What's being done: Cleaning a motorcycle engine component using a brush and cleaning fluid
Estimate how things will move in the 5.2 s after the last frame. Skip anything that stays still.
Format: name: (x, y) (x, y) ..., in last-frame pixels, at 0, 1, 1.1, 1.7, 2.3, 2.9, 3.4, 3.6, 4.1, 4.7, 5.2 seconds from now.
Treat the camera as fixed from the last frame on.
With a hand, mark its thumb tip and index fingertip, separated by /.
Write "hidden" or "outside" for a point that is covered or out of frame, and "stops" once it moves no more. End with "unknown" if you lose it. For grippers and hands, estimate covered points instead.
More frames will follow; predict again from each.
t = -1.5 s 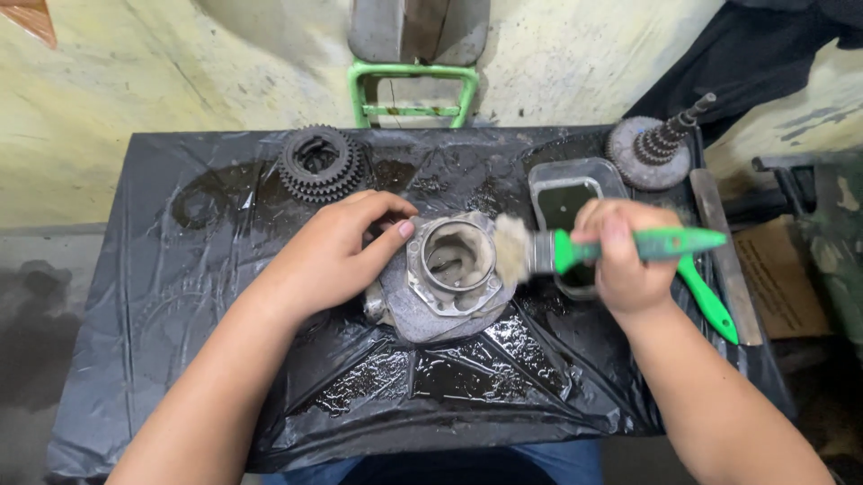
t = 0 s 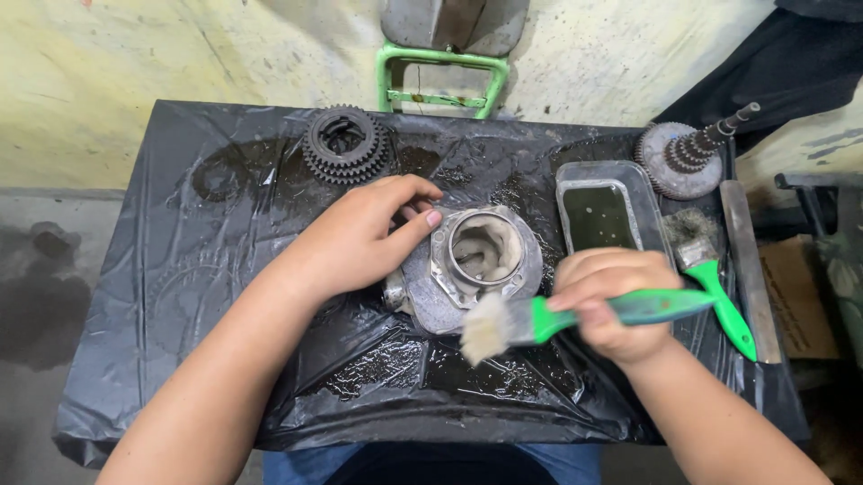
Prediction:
green-handled paintbrush with pale bristles: (573, 315) (629, 261) (622, 274) (649, 248) (629, 271) (612, 271) (594, 262) (571, 271) (571, 263) (575, 262) (582, 260)
right hand: (575, 304)/(551, 311) (653, 233)/(616, 256) (647, 240)/(610, 264) (678, 217)/(642, 249) (655, 236)/(616, 261) (642, 237)/(600, 264) (621, 211)/(585, 247) (593, 230)/(566, 257) (598, 213)/(564, 249) (593, 209)/(567, 247) (601, 212)/(572, 248)

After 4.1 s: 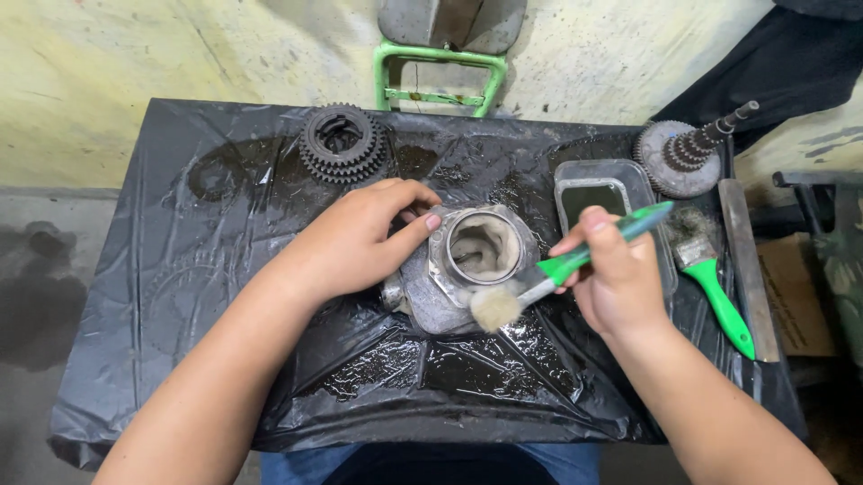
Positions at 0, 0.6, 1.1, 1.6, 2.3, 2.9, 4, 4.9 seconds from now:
green-handled paintbrush with pale bristles: (569, 263) (573, 262) (580, 260) (577, 263) (577, 277) (589, 278) (574, 276) (602, 266)
right hand: (596, 213)/(562, 249) (591, 209)/(564, 247) (598, 212)/(569, 248) (601, 214)/(572, 247) (593, 247)/(568, 270) (618, 254)/(577, 273) (595, 233)/(569, 266) (633, 225)/(590, 256)

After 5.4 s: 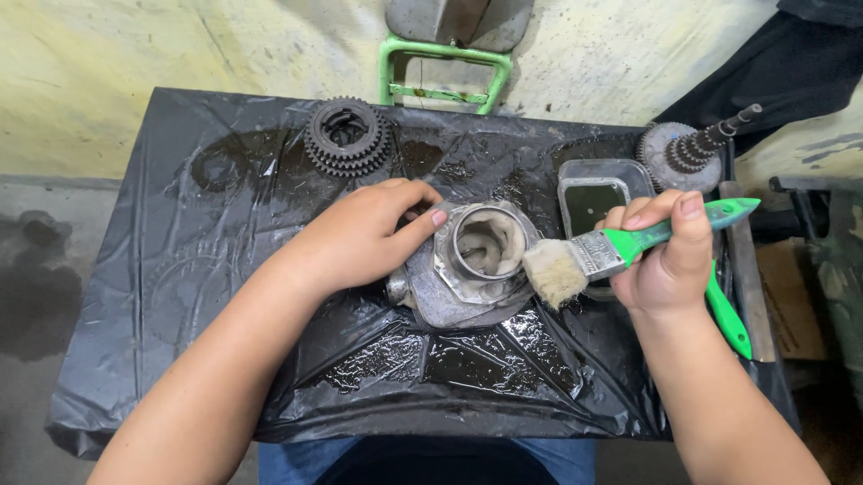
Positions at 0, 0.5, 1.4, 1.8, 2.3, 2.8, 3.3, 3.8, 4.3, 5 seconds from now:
green-handled paintbrush with pale bristles: (636, 240) (573, 294) (551, 287) (604, 265) (593, 279) (603, 276) (628, 264) (639, 251) (618, 289) (562, 320)
left hand: (440, 220)/(443, 211) (437, 215)/(442, 208) (438, 213)/(440, 208) (439, 213)/(443, 209) (439, 213)/(441, 208) (440, 213)/(442, 208) (442, 218)/(442, 213) (443, 213)/(444, 210) (440, 207)/(447, 209) (424, 190)/(434, 186)
right hand: (689, 198)/(639, 230) (586, 253)/(561, 284) (565, 263)/(544, 276) (645, 230)/(606, 256) (617, 249)/(584, 267) (624, 243)/(594, 268) (651, 235)/(620, 254) (666, 213)/(627, 248) (632, 257)/(594, 287) (556, 315)/(542, 322)

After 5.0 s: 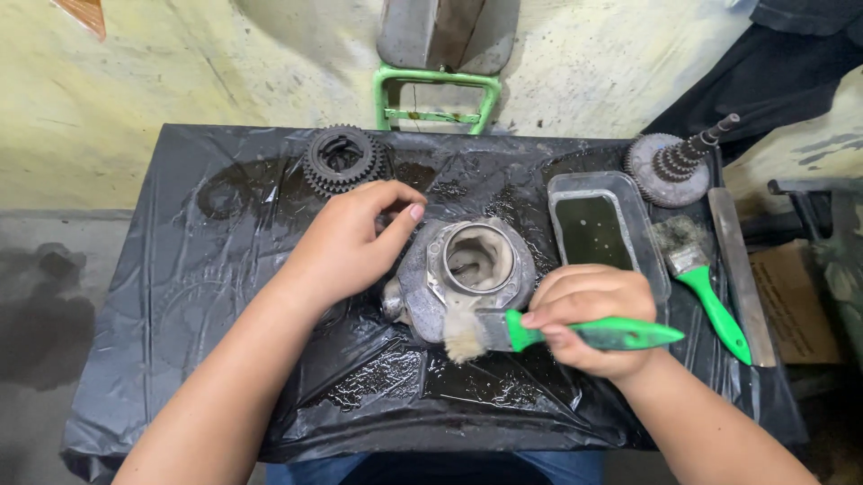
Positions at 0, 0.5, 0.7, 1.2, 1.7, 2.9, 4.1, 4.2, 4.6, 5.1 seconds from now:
green-handled paintbrush with pale bristles: (547, 330) (546, 332) (601, 294) (611, 281) (642, 258) (647, 257) (579, 323) (616, 307) (577, 248) (489, 227)
right hand: (540, 326)/(530, 333) (539, 342)/(523, 326) (612, 270)/(579, 287) (632, 256)/(599, 276) (672, 217)/(633, 249) (665, 233)/(632, 242) (572, 318)/(564, 312) (614, 302)/(614, 297) (543, 242)/(572, 248) (449, 214)/(503, 233)

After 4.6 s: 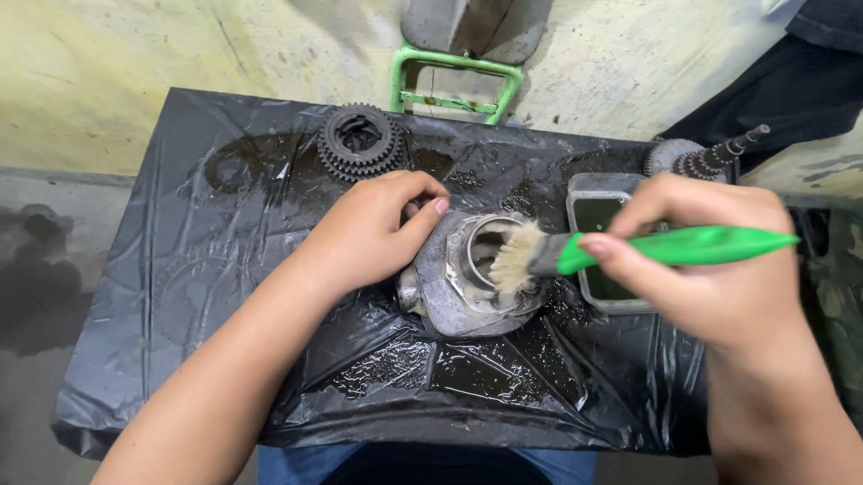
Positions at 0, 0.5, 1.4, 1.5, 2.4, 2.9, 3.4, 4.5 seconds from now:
green-handled paintbrush with pale bristles: (618, 249) (528, 221) (525, 243) (533, 238) (677, 191) (622, 209) (531, 247) (539, 239)
right hand: (582, 241)/(612, 249) (487, 205)/(542, 228) (512, 248)/(517, 236) (520, 246)/(520, 228) (738, 107)/(716, 154) (644, 167)/(638, 190) (509, 229)/(540, 243) (516, 204)/(544, 216)

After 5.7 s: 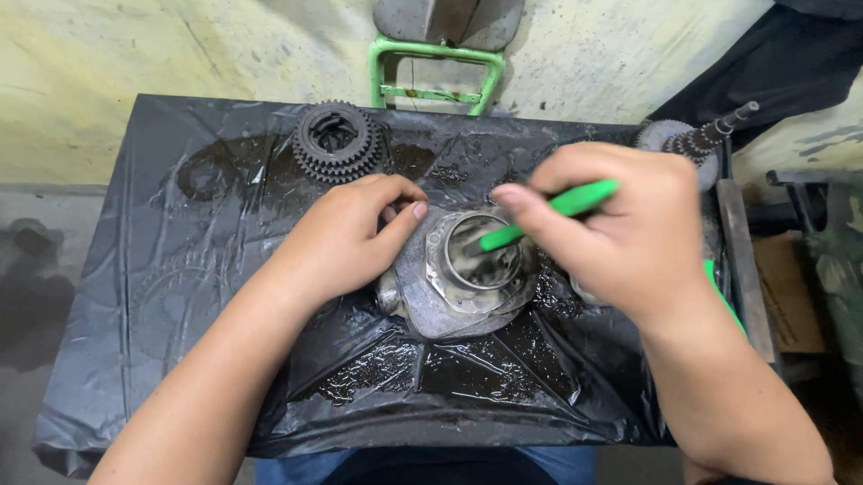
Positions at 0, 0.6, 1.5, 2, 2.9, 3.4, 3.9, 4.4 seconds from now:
green-handled paintbrush with pale bristles: (522, 226) (511, 235) (492, 242) (515, 237) (492, 244) (530, 218) (555, 221) (619, 210)
right hand: (500, 192)/(532, 212) (481, 213)/(513, 219) (486, 222)/(502, 224) (502, 214)/(546, 217) (496, 228)/(491, 218) (565, 157)/(539, 195) (591, 145)/(565, 197) (712, 103)/(642, 178)

